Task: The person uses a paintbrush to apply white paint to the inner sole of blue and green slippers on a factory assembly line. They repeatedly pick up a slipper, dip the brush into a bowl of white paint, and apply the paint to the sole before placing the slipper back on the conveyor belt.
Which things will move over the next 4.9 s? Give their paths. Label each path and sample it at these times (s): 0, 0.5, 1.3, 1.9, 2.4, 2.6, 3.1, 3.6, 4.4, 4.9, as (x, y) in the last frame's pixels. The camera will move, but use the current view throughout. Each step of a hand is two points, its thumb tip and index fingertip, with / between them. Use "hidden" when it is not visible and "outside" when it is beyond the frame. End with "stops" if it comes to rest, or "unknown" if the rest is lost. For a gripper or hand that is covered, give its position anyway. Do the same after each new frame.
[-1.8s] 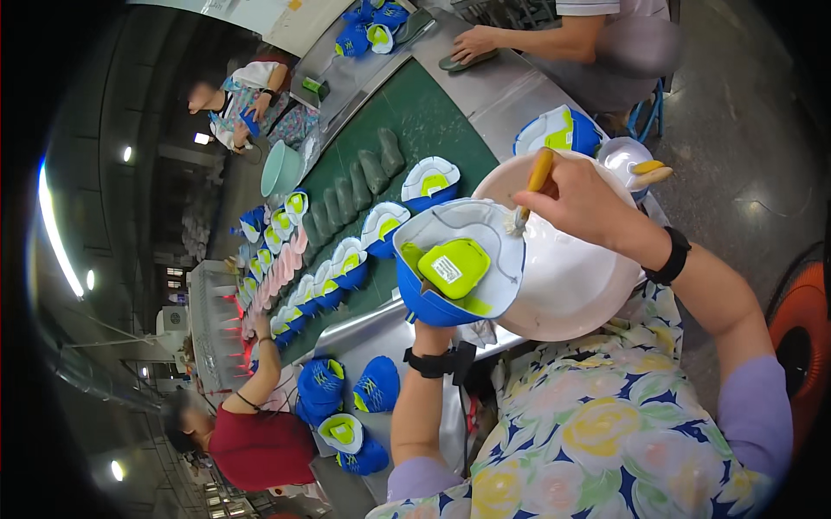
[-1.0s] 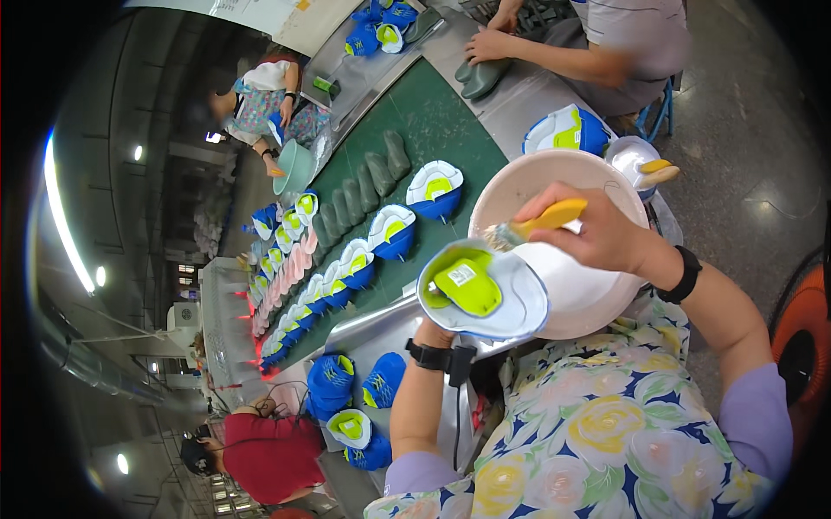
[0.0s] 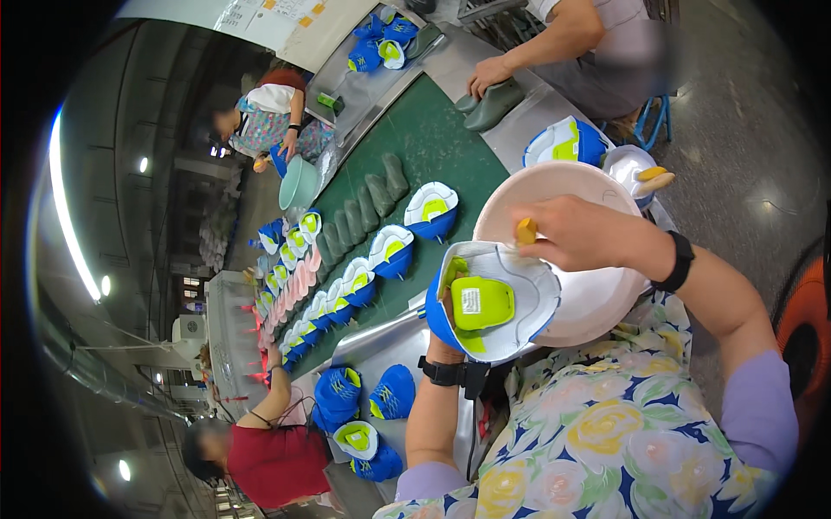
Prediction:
yellow-handled paintbrush: (525, 234) (544, 211) (590, 236) (529, 287) (545, 235) (525, 286) (517, 205) (549, 208) (513, 225) (537, 188)
blue and green shoe upper: (491, 301) (462, 271) (446, 196) stops
blue and green shoe upper: (392, 392) (392, 392) (392, 392) (426, 371) (400, 325) (410, 308) (483, 284) (485, 250) (527, 292) (521, 277)
left hand: (448, 276)/(464, 259) (433, 270)/(435, 251) (405, 280)/(393, 259) (406, 393)/(406, 377) (383, 347)/(377, 329) (384, 328)/(382, 308) (449, 277)/(456, 257) (449, 264)/(446, 247) (495, 268)/(528, 256) (470, 254)/(485, 232)
right hand: (525, 252)/(526, 233) (538, 216)/(550, 205) (589, 236)/(590, 226) (531, 300)/(535, 286) (546, 248)/(547, 234) (535, 301)/(531, 288) (520, 217)/(520, 196) (541, 210)/(553, 207) (516, 242)/(515, 220) (539, 205)/(539, 181)

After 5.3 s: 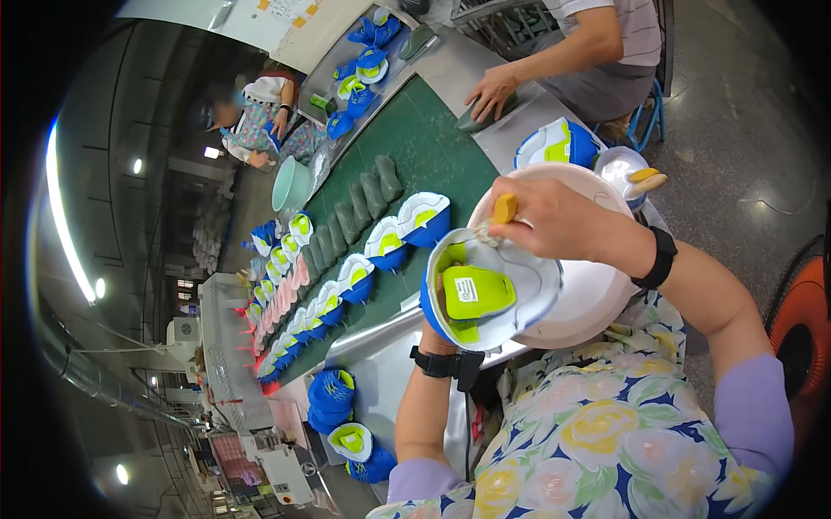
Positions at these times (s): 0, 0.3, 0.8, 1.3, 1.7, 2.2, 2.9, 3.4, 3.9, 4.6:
yellow-handled paintbrush: (499, 215) (551, 207) (573, 239) (578, 221) (555, 239) (558, 255) (533, 229) (563, 236) (531, 185) (558, 206)
blue and green shoe upper: (490, 289) (432, 244) (443, 194) (439, 205) stops
blue and green shoe upper: (373, 466) (373, 466) (373, 466) (373, 466) (362, 454) (406, 378) (423, 351) (376, 345) (483, 261) (477, 234)
left hand: (438, 273)/(461, 247) (404, 259)/(412, 244) (458, 207)/(433, 205) (336, 404)/(320, 422) (379, 439)/(372, 459) (431, 370)/(424, 385) (425, 371)/(416, 355) (359, 351)/(353, 338) (449, 251)/(449, 232) (448, 247)/(434, 226)
right hand: (500, 230)/(507, 210) (544, 214)/(560, 205) (574, 236)/(578, 229) (577, 214)/(579, 209) (552, 234)/(551, 222) (557, 250)/(559, 240) (527, 236)/(538, 226) (566, 246)/(565, 234) (526, 198)/(535, 180) (551, 207)/(556, 204)

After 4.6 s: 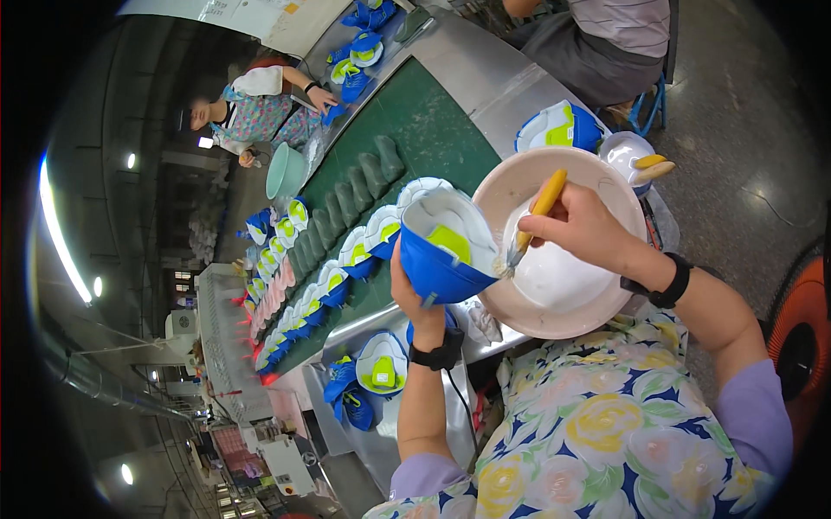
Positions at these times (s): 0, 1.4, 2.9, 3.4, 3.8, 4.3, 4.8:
yellow-handled paintbrush: (534, 221) (517, 196) (551, 237) (509, 184) (543, 187) (552, 190) (515, 218)
blue and green shoe upper: (448, 249) (502, 279) (449, 182) stops
blue and green shoe upper: hidden hidden (439, 323) (479, 257) (473, 223) (479, 236) (523, 262)
left hand: (421, 259)/(406, 237) (470, 249)/(476, 233) (451, 317)/(439, 306) (452, 251)/(452, 226) (449, 237)/(439, 220) (437, 241)/(442, 225) (495, 243)/(526, 232)
right hand: (524, 223)/(532, 217) (515, 213)/(518, 187) (555, 250)/(554, 239) (511, 199)/(515, 180) (536, 185)/(547, 182) (551, 200)/(551, 184) (518, 233)/(513, 219)

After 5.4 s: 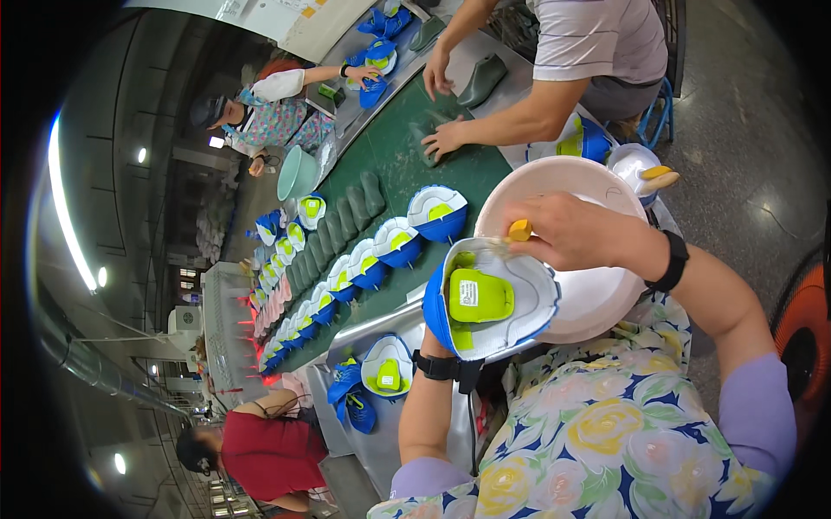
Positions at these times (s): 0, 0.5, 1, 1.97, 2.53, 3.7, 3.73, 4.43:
yellow-handled paintbrush: (517, 234) (546, 213) (573, 222) (551, 273) (567, 222) (554, 219) (558, 218) (559, 194)
blue and green shoe upper: (491, 298) (460, 270) (466, 189) (459, 200) stops
blue and green shoe upper: (387, 367) (387, 367) (387, 367) (445, 350) (420, 325) (486, 237) (485, 239) (537, 262)
left hand: (448, 269)/(470, 255) (416, 260)/(430, 242) (462, 206)/(454, 195) (440, 374)/(434, 355) (397, 326)/(393, 307) (469, 247)/(441, 229) (469, 245)/(442, 226) (488, 256)/(511, 238)
right hand: (519, 248)/(518, 231) (539, 221)/(552, 210) (569, 223)/(576, 218) (553, 289)/(552, 272) (566, 235)/(563, 223) (548, 223)/(551, 218) (549, 224)/(552, 216) (558, 209)/(556, 190)

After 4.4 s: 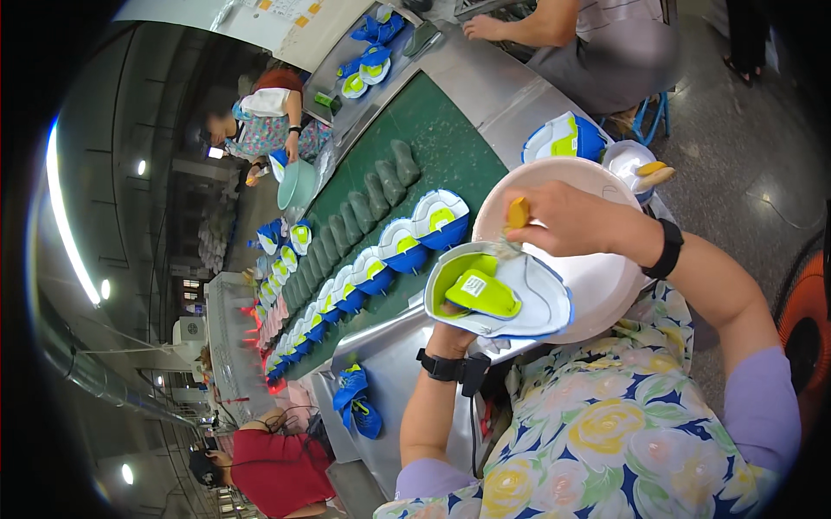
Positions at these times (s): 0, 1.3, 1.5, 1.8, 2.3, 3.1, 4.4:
yellow-handled paintbrush: (514, 224) (568, 221) (582, 221) (588, 221) (585, 222) (544, 256) (565, 197)
blue and green shoe upper: (499, 291) (455, 188) (451, 196) stops
blue and green shoe upper: hidden hidden hidden hidden (381, 363) (436, 333) (501, 214)
blue and green shoe upper: hidden hidden hidden hidden (358, 358) (454, 300) (454, 300)
blue and green shoe upper: (366, 419) (366, 419) (366, 419) (366, 419) (366, 392) (403, 334) (403, 334)
left hand: (454, 283)/(479, 263) (460, 210)/(452, 200) (456, 227)/(441, 211) (348, 355)/(331, 374) (403, 379)/(397, 374) (447, 355)/(449, 333) (470, 248)/(452, 226)
right hand: (513, 241)/(512, 221) (567, 225)/(573, 216) (584, 219)/(589, 213) (589, 215)/(592, 209) (584, 216)/(584, 208) (549, 268)/(549, 255) (558, 194)/(565, 195)

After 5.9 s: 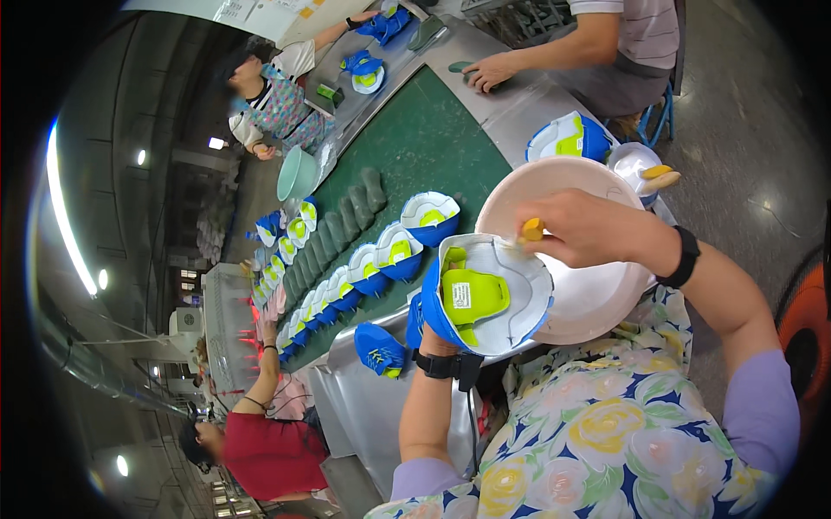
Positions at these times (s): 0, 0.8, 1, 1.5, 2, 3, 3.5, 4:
yellow-handled paintbrush: (530, 232) (565, 232) (561, 250) (524, 264) (578, 211) (546, 221) (530, 249) (551, 201)
blue and green shoe upper: (487, 295) (444, 198) (458, 193) stops
blue and green shoe upper: (415, 324) (415, 324) (415, 324) (441, 319) (404, 308) (469, 240) (524, 291) (529, 269)
left hand: (444, 269)/(462, 250) (444, 212)/(439, 204) (463, 208)/(451, 198) (441, 308)/(425, 298) (396, 306)/(392, 289) (442, 263)/(428, 244) (495, 266)/(508, 247) (473, 252)/(499, 235)
right hand: (529, 250)/(525, 231) (561, 237)/(572, 231) (560, 254)/(570, 244) (528, 273)/(530, 262) (576, 221)/(578, 209) (539, 218)/(545, 220) (534, 264)/(528, 247) (553, 217)/(557, 203)

